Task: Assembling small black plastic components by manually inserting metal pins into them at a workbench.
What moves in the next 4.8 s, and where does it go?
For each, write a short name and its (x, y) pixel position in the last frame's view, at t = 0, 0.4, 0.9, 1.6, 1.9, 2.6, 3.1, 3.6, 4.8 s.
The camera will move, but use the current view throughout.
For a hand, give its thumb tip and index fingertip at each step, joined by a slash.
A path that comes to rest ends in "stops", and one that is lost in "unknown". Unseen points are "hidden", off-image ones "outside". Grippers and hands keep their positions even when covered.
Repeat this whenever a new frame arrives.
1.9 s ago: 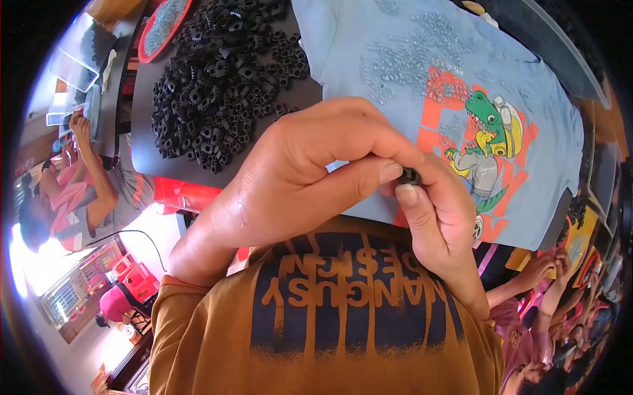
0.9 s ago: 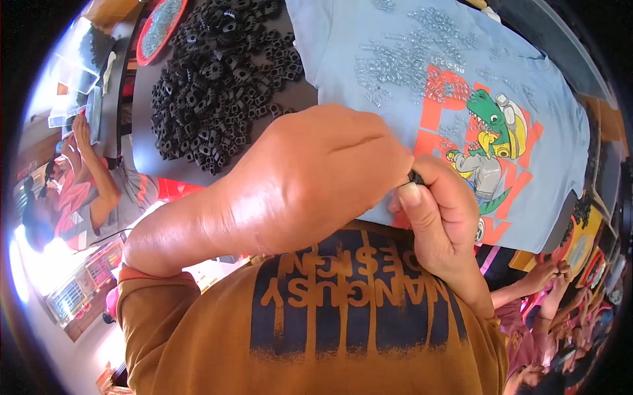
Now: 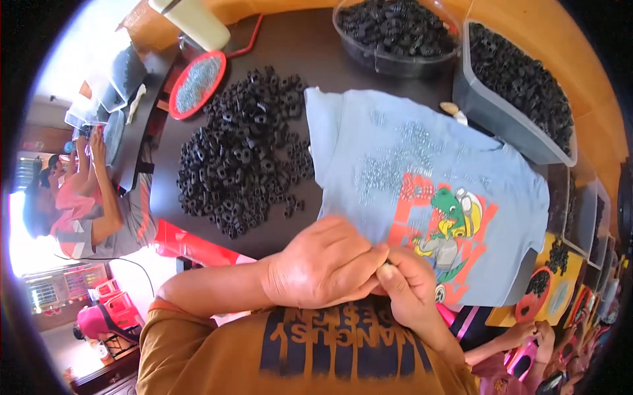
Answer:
black plastic housing: (398, 164) (396, 93) (389, 31) hidden hidden hidden hidden hidden hidden
black plastic housing: hidden hidden hidden hidden hidden hidden hidden (274, 154) (406, 292)
left hand: (369, 273)/(386, 249) (372, 272)/(386, 254) (394, 54)/(386, 33) (282, 205)/(285, 190) (301, 212)/(301, 189) (271, 186)/(271, 173) (280, 158)/(274, 158) (265, 163)/(268, 151) (428, 240)/(432, 226)
right hand: (379, 269)/(371, 262) (380, 270)/(373, 267) (387, 263)/(370, 253) (386, 263)/(383, 252) (388, 260)/(386, 250) (384, 262)/(382, 253) (379, 264)/(377, 252) (363, 269)/(362, 254) (393, 304)/(406, 283)

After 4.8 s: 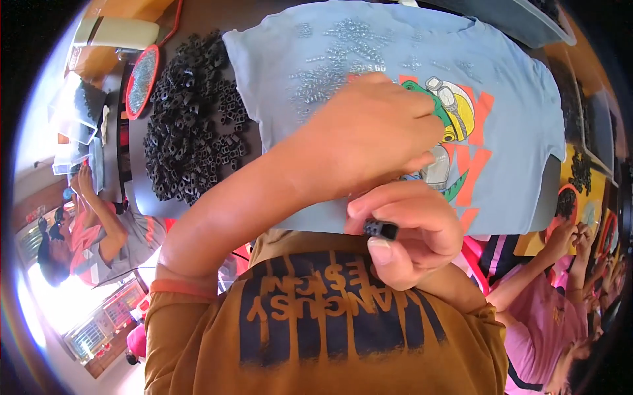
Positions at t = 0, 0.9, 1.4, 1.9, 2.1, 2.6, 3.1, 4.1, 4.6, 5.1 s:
black plastic housing: (382, 229) (370, 193) (375, 189) (379, 186) (377, 183) (373, 185) (376, 187) (361, 191) (356, 196) (361, 184)
left hand: (414, 158)/(413, 139) (319, 203)/(333, 188) (345, 222)/(365, 193) (196, 124)/(196, 107) (201, 121)/(202, 109) (250, 148)/(248, 136) (251, 156)/(250, 140) (304, 195)/(326, 176) (313, 197)/(329, 183) (337, 186)/(351, 167)
right hand: (371, 247)/(376, 216) (354, 206)/(367, 181) (366, 204)/(376, 184) (371, 202)/(373, 186) (370, 201)/(373, 186) (365, 204)/(373, 185) (366, 206)/(372, 187) (350, 214)/(355, 185) (346, 212)/(352, 190) (360, 199)/(361, 175)

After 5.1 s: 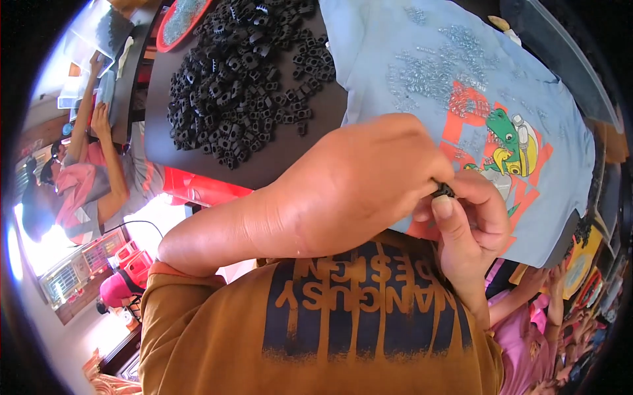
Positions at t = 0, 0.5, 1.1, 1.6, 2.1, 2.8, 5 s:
black plastic housing: (444, 192) (472, 183) (468, 48) outside hidden hidden hidden
left hand: (420, 187)/(443, 174) (434, 195)/(468, 162) (445, 184)/(483, 158) outside (303, 38)/(302, 22) (262, 121)/(260, 104) (310, 134)/(309, 110)
right hand: (437, 205)/(444, 183) (470, 197)/(473, 177) (483, 197)/(472, 177) (459, 204)/(444, 182) (476, 195)/(456, 177) outside/(494, 364) (483, 247)/(492, 206)

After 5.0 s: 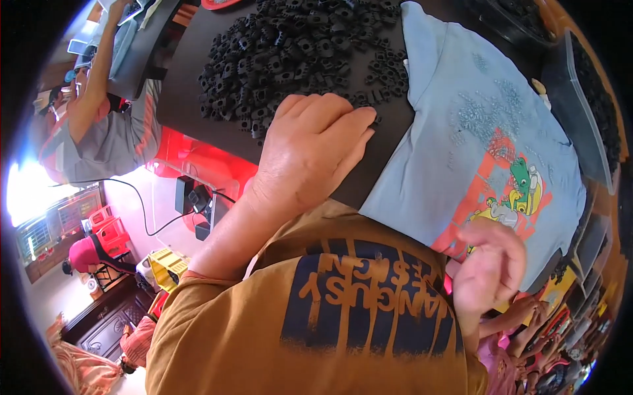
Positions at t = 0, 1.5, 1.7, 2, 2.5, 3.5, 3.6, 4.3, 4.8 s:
black plastic housing: hidden hidden hidden hidden hidden hidden hidden (471, 236) (478, 221)
right hand: (498, 265)/(508, 235) outside/(560, 383) (532, 383)/(559, 350) (429, 235)/(431, 216) (427, 221)/(425, 207) (429, 218)/(426, 205) (425, 221)/(429, 202) (455, 241)/(471, 220) (464, 229)/(480, 211)

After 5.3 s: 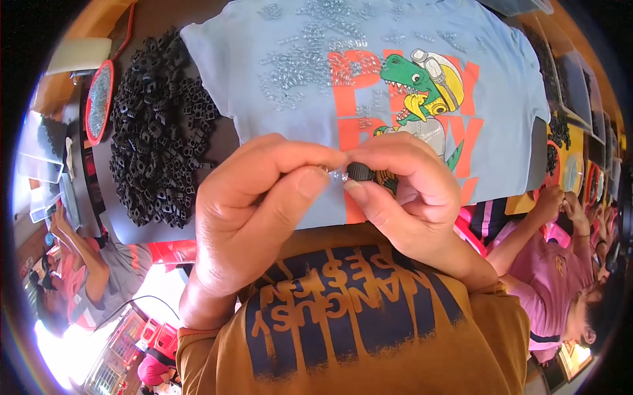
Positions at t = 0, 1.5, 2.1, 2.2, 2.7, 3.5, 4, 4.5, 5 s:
black plastic housing: (360, 173) (357, 190) (332, 186) (333, 186) (327, 195) (326, 188) (330, 182) (335, 187) (336, 193)
small black plastic plunger: hidden hidden hidden hidden hidden (277, 185) (292, 176) (310, 198) hidden
small metal spring: (337, 176) hidden hidden (331, 185) (329, 194) (328, 184) (332, 179) (332, 186) hidden
left hand: (313, 175)/(331, 158) (319, 213)/(326, 186) (316, 219)/(314, 156) (267, 215)/(281, 151) (310, 199)/(298, 114) (302, 190)/(290, 149) (293, 177)/(284, 125) (287, 212)/(301, 189) (301, 196)/(324, 184)
right hand: (355, 191)/(354, 158) (352, 203)/(338, 174) (331, 203)/(320, 172) (331, 209)/(321, 172) (336, 217)/(312, 187) (331, 209)/(304, 176) (337, 205)/(313, 173) (332, 202)/(319, 168) (331, 211)/(324, 189)

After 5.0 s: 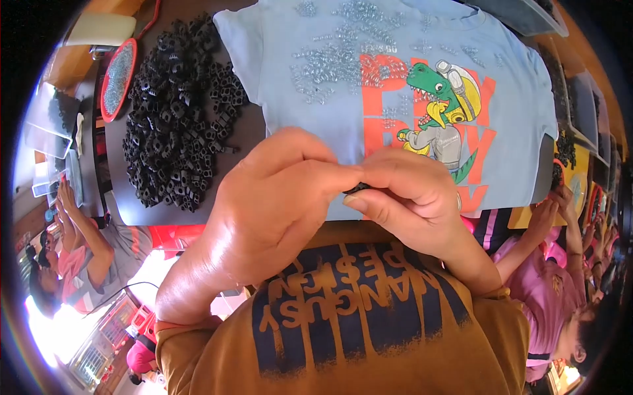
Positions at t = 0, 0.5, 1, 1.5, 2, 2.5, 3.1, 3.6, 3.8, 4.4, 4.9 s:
black plastic housing: (358, 188) (363, 168) (381, 174) (423, 57) hidden hidden hidden hidden hidden hidden hidden
black plastic housing: hidden hidden hidden hidden hidden hidden hidden hidden hidden (322, 185) (378, 165)
left hand: (325, 187)/(349, 177) (338, 177)/(351, 149) (361, 190)/(371, 163) (331, 196)/(335, 153) (259, 226)/(254, 211) (187, 124)/(178, 115) (194, 99)/(189, 91) (200, 96)/(198, 82) (195, 97)/(192, 84) (304, 202)/(314, 173) (326, 108)/(332, 94)
right hand: (350, 205)/(346, 183) (359, 188)/(353, 169) (378, 188)/(365, 169) (420, 77)/(404, 50) unknown

